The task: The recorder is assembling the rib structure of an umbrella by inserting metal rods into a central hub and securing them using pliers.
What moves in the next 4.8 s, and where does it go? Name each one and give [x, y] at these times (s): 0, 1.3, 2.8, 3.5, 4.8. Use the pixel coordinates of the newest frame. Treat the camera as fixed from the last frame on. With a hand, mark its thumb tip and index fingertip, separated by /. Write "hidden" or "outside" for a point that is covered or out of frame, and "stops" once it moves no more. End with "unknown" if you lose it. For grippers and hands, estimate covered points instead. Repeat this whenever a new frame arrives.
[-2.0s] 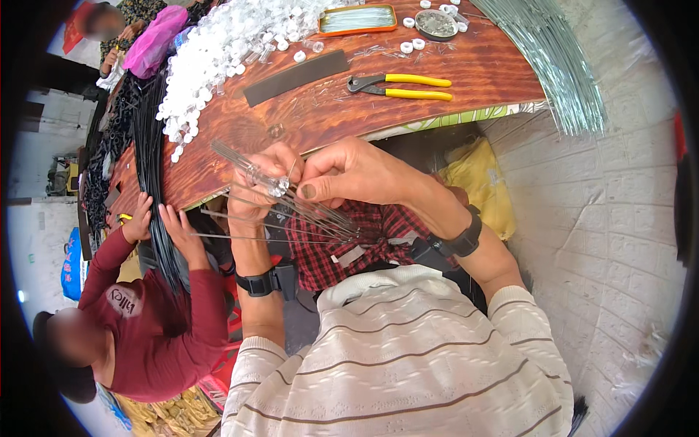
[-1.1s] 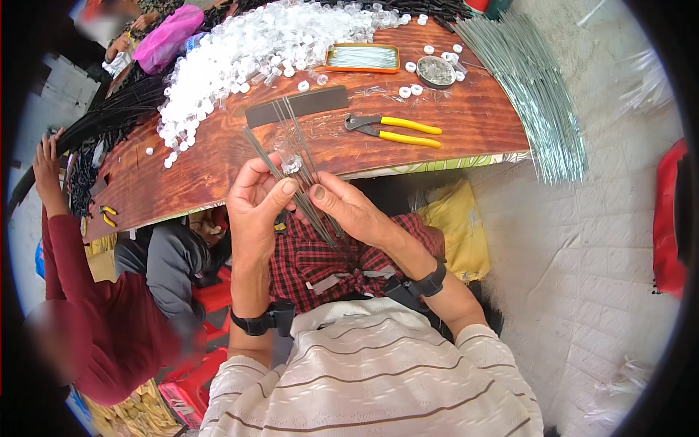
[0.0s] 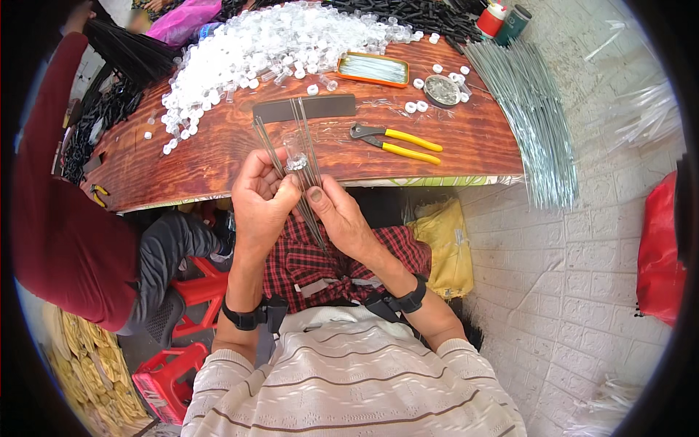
metal umbrella ribs with clear hub: [297, 173] [304, 173] [314, 196] [304, 191] [290, 190]
left hand: [293, 176]/[285, 155] [299, 176]/[291, 151] [300, 204]/[316, 172] [294, 199]/[293, 165] [277, 197]/[280, 163]
right hand: [315, 189]/[302, 189] [321, 186]/[303, 188] [342, 205]/[306, 232] [311, 179]/[311, 148] [310, 208]/[326, 201]

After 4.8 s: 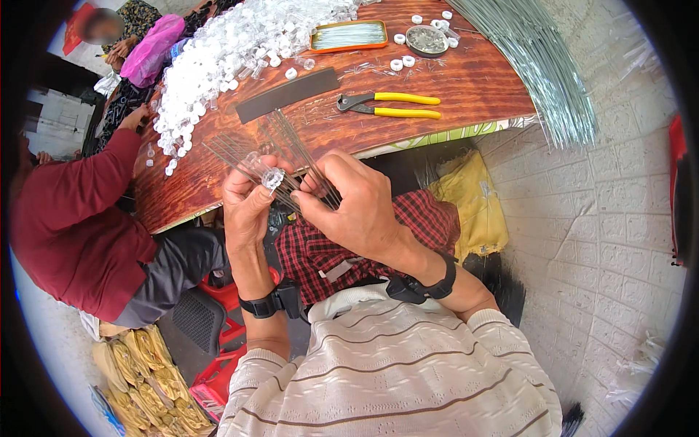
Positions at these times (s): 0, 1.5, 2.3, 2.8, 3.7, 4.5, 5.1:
left hand: [269, 192]/[268, 156] [267, 195]/[263, 167] [267, 191]/[265, 162] [271, 184]/[271, 154] [278, 177]/[276, 147] [277, 182]/[277, 151] [274, 184]/[274, 153]

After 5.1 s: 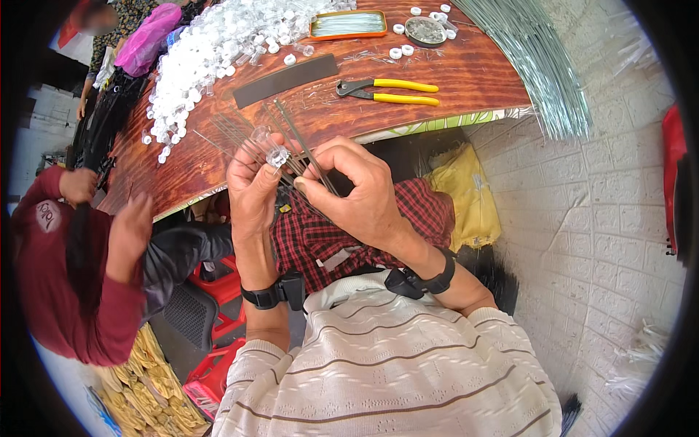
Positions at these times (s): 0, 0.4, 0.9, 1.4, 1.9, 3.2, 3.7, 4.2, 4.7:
metal umbrella ribs with clear hub: [284, 165] [280, 167] [253, 202] [250, 207] [251, 206] [283, 183] [282, 179] [282, 174] [282, 167]
left hand: [273, 165]/[272, 135] [267, 172]/[270, 140] [236, 208]/[244, 175] [232, 217]/[241, 190] [232, 214]/[240, 187] [286, 182]/[258, 169] [276, 189]/[255, 162] [274, 187]/[257, 162] [274, 175]/[263, 151]
right hand: [308, 182]/[321, 173] [305, 191]/[316, 178] [292, 235]/[289, 213] [292, 211]/[291, 201] [290, 212]/[296, 204] [282, 178]/[292, 137] [308, 169]/[312, 160] [305, 179]/[315, 169] [310, 168]/[324, 166]

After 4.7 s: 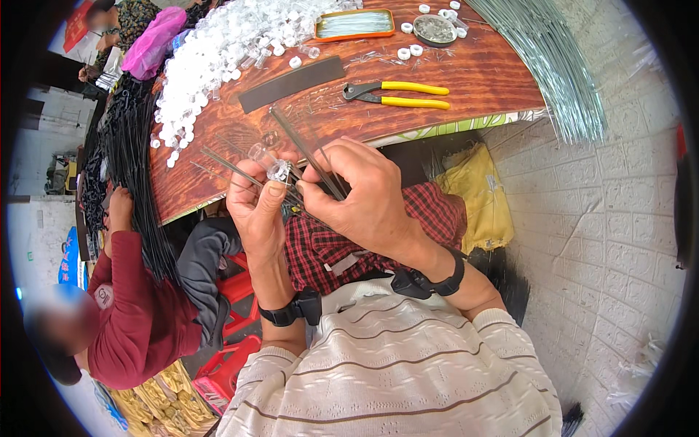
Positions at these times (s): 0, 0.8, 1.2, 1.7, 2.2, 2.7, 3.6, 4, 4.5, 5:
left hand: [278, 186]/[268, 160] [281, 183]/[271, 160] [277, 185]/[269, 158] [279, 188]/[268, 162] [286, 188]/[265, 169] [289, 186]/[267, 169] [284, 195]/[263, 176] [287, 196]/[265, 179] stops
right hand: [314, 179]/[328, 177] [313, 182]/[325, 173] [308, 196]/[313, 184] [308, 194]/[311, 179] [307, 199]/[312, 185] [306, 196]/[320, 182] [312, 189]/[321, 179] [314, 190]/[325, 183] [311, 194]/[320, 183] [309, 200]/[314, 190]

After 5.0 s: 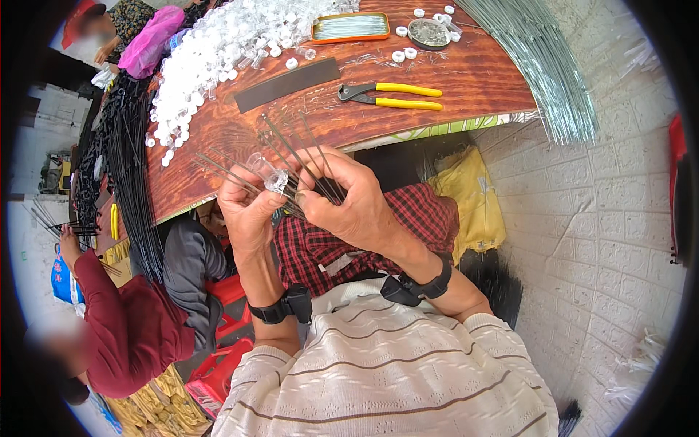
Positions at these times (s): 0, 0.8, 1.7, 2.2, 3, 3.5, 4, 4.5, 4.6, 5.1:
metal umbrella ribs with clear hub: [284, 185] [285, 175] [274, 176] [269, 183] [253, 196] [254, 195] [260, 193] [273, 191] [274, 193] [276, 176]
left hand: [281, 191]/[261, 179] [283, 179]/[263, 160] [275, 183]/[259, 164] [267, 192]/[255, 162] [249, 203]/[238, 168] [249, 205]/[239, 168] [255, 202]/[246, 169] [264, 203]/[254, 165] [266, 203]/[257, 166] [274, 188]/[263, 161]
right hand: [304, 197]/[309, 187] [305, 182]/[310, 176] [293, 185]/[302, 182] [292, 204]/[303, 191] [278, 220]/[281, 208] [280, 211]/[281, 192] [285, 204]/[293, 191] [291, 201]/[295, 191] [290, 202]/[298, 193] [300, 190]/[308, 177]

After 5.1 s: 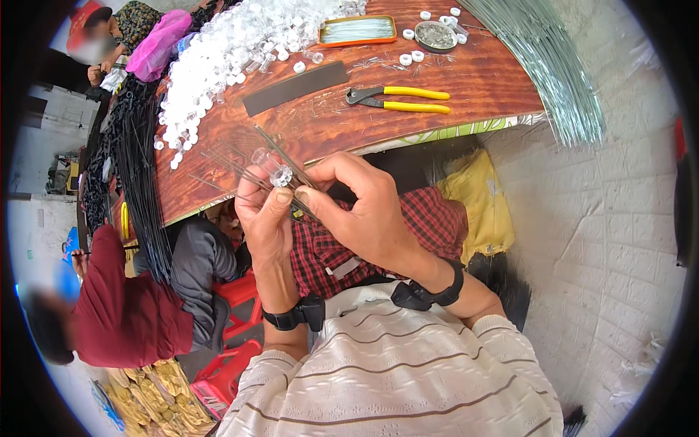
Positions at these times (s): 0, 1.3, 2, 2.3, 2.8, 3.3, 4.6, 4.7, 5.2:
metal umbrella ribs with clear hub: [285, 180] [290, 160] [304, 158] [305, 156] [305, 153] [307, 146] [296, 167] [294, 168] hidden
yellow-handled pliers: [394, 98] [394, 98] [394, 98] [394, 98] [394, 98] [394, 98] [364, 154] [361, 153] [355, 138]
left hand: [283, 191]/[272, 165] [285, 167]/[279, 146] [308, 159]/[318, 142] [314, 158]/[320, 149] [319, 155]/[316, 148] [318, 152]/[316, 138] [303, 166]/[306, 140] [304, 168]/[303, 144] unknown
right hand: [309, 194]/[316, 181] [314, 160]/[298, 183] [330, 180]/[327, 198] [355, 154]/[352, 135] [323, 156]/[335, 144] [326, 145]/[332, 137] [395, 160]/[365, 148] [401, 159]/[360, 146] [398, 143]/[356, 122]

